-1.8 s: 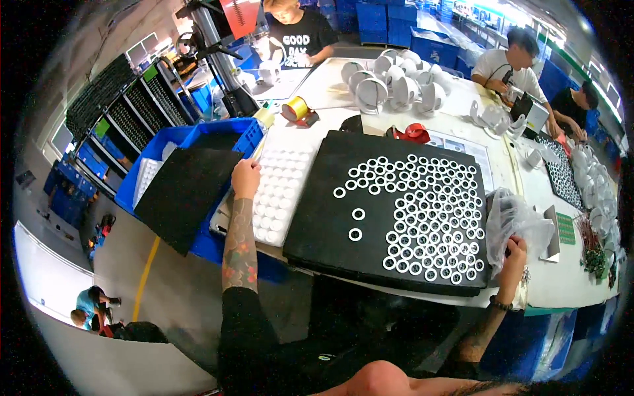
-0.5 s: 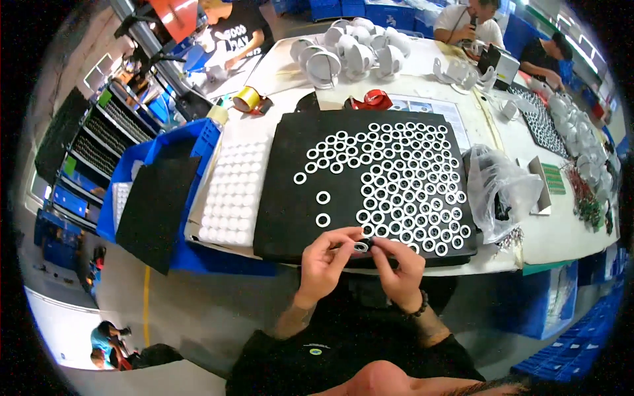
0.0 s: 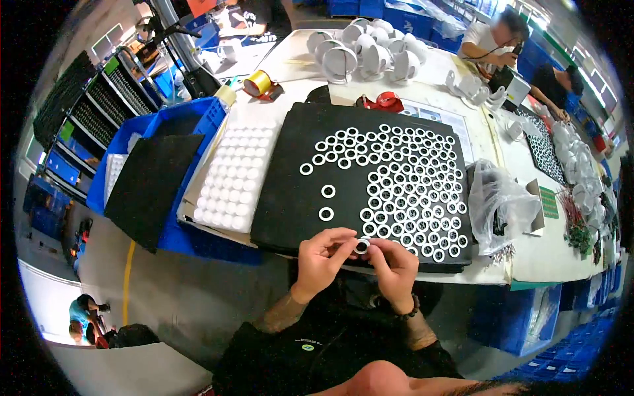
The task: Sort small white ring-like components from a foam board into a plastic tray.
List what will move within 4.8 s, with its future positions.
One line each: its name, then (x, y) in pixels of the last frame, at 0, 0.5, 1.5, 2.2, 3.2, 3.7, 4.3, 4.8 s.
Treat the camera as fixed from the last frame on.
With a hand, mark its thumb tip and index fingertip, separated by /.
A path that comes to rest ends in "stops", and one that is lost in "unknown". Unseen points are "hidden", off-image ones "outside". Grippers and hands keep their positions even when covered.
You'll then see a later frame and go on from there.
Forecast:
white plastic ring: (362, 246) (304, 196) (296, 193) stops
white plastic ring: hidden hidden hidden hidden (361, 258) (367, 262) (293, 215) (293, 215)
small black disc: (362, 247) (306, 196) hidden hidden hidden hidden hidden hidden
small black disc: hidden hidden hidden (337, 284) (363, 257) (370, 260) hidden hidden
left hand: (356, 239)/(357, 229) (308, 191)/(306, 187) (256, 138)/(253, 140) (246, 139)/(244, 139) (359, 254)/(359, 248) (364, 253)/(366, 246) (285, 199)/(282, 194) (257, 139)/(254, 141)
right hand: (374, 247)/(375, 240) (466, 228)/(469, 220) (515, 219)/(518, 215) (352, 286)/(349, 273) (374, 260)/(378, 251) (381, 261)/(383, 251) (509, 219)/(514, 213) (491, 210)/(491, 207)

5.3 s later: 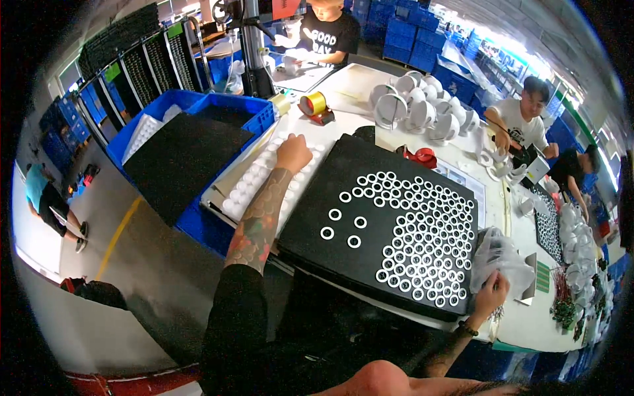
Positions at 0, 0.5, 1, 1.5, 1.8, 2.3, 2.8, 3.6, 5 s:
white plastic ring: hidden hidden (284, 148) (352, 255) (362, 255) (363, 259) (365, 266) (325, 206) (318, 203)
small black disc: hidden (440, 303) (382, 292) (398, 270) (386, 259) (365, 260) (367, 266) (325, 206) hidden
small black disc: hidden hidden hidden hidden hidden (367, 249) (367, 249) (367, 249) (365, 266)
left hand: (311, 146)/(307, 144) (306, 144)/(304, 143) (298, 142)/(297, 145) (357, 241)/(361, 234) (365, 250)/(369, 248) (362, 256)/(363, 251) (365, 260)/(367, 255) (331, 196)/(328, 190) (281, 145)/(278, 146)
right hand: (497, 273)/(499, 272) (453, 303)/(454, 299) (393, 299)/(397, 292) (403, 279)/(411, 272) (390, 266)/(398, 254) (376, 266)/(383, 254) (381, 270)/(382, 260) (505, 274)/(509, 270) (374, 269)/(380, 266)

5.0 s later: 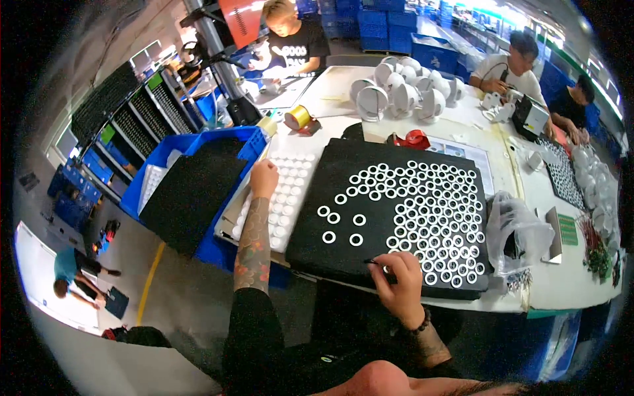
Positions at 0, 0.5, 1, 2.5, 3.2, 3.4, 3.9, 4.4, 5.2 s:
small black disc: (369, 261) (382, 258) (377, 260) hidden hidden hidden hidden hidden hidden
small black disc: hidden hidden hidden hidden hidden hidden (437, 251) (381, 264) (385, 269)
left hand: (280, 164)/(278, 166) (271, 174)/(271, 177) (373, 254)/(373, 250) (283, 180)/(276, 183) (271, 164)/(267, 161) (274, 165)/(272, 164) (268, 174)/(267, 175) (375, 259)/(374, 257) (383, 263)/(387, 256)
right hand: (381, 263)/(385, 259) (382, 265)/(387, 256) (385, 264)/(388, 250) (510, 240)/(513, 234) (522, 244)/(525, 244) (519, 257)/(522, 255) (438, 260)/(452, 248) (390, 274)/(393, 258) (398, 272)/(398, 261)

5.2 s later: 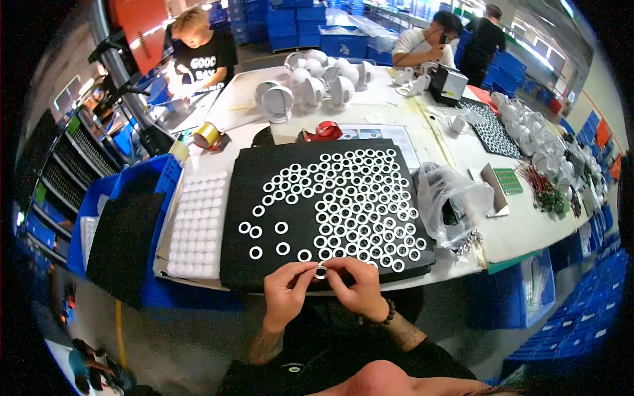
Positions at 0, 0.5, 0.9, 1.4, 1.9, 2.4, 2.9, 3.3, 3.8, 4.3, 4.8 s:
white plastic ring: (320, 271) (310, 271) (302, 265) (294, 268) (298, 261) (301, 259) (301, 255) (300, 252) (295, 257) stops
small black disc: (320, 272) (310, 272) (301, 265) hidden hidden hidden hidden hidden hidden hidden hidden
left hand: (317, 266)/(318, 259) (306, 268)/(307, 258) (299, 264)/(299, 249) (309, 281)/(302, 267) (321, 278)/(310, 259) (325, 280)/(315, 258) (335, 278)/(313, 250) (328, 280)/(307, 252) (320, 283)/(302, 258) (321, 280)/(306, 259) (321, 281)/(309, 258)
right hand: (335, 271)/(331, 261) (328, 274)/(324, 260) (408, 266)/(410, 260) (410, 259)/(413, 252) (468, 210)/(475, 204) (457, 212)/(460, 208) (455, 213)/(456, 207) (454, 215)/(455, 209) stops

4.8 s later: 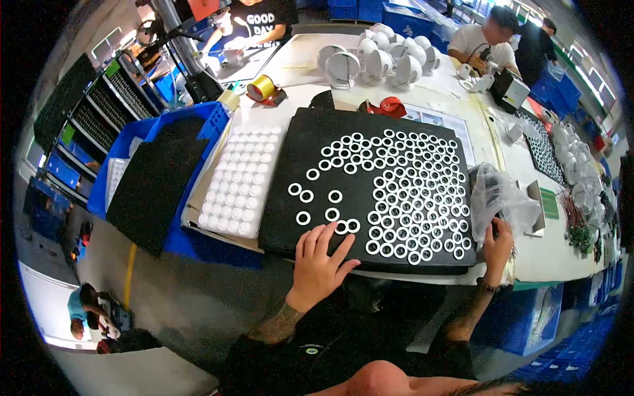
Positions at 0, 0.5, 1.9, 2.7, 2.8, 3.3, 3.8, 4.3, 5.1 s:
small black disc: hidden hidden hidden hidden hidden (409, 267) (395, 260) (376, 262) (371, 252)
left hand: (361, 258)/(355, 232) (349, 262)/(333, 233) (361, 263)/(352, 227) (248, 140)/(247, 138) (253, 136)/(250, 136) (212, 134)/(207, 133) (241, 132)/(240, 132) (239, 136)/(239, 140) (367, 248)/(363, 241)
right hand: (496, 221)/(498, 216) (494, 220)/(496, 217) (495, 220)/(496, 215) (509, 237)/(513, 232) (504, 247)/(507, 242) (418, 272)/(425, 267) (403, 267)/(408, 260) (387, 270)/(390, 262) (378, 256)/(385, 247)

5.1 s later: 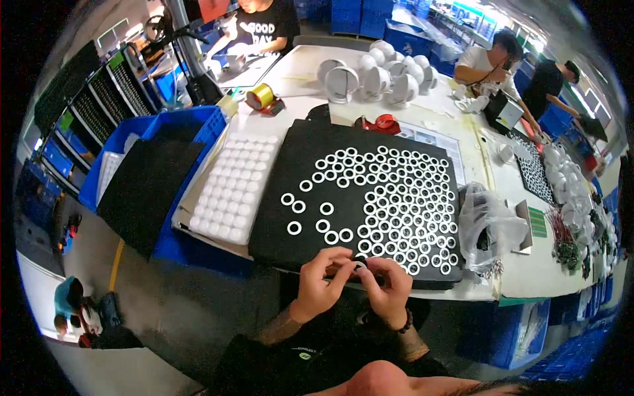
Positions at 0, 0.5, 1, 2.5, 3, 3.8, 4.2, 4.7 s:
white plastic ring: (359, 266) (312, 250) (309, 243) hidden hidden hidden hidden hidden
small black disc: (359, 264) (312, 250) hidden hidden hidden hidden hidden hidden
bunch of white rings: (401, 202) (401, 202) (401, 202) (394, 196) (385, 191) (390, 180) (386, 185) (378, 187)
left hand: (355, 260)/(351, 253) (315, 242)/(312, 235) (325, 273)/(321, 251) (388, 280)/(389, 244) (356, 248)/(354, 207) (345, 219)/(332, 182) (368, 232)/(355, 188) (392, 250)/(397, 219)
right hand: (365, 268)/(372, 260) (341, 260)/(345, 246) (333, 275)/(334, 242) (395, 291)/(419, 248) (379, 264)/(413, 219) (380, 228)/(415, 203) (486, 231)/(488, 225) (482, 229)/(483, 222)

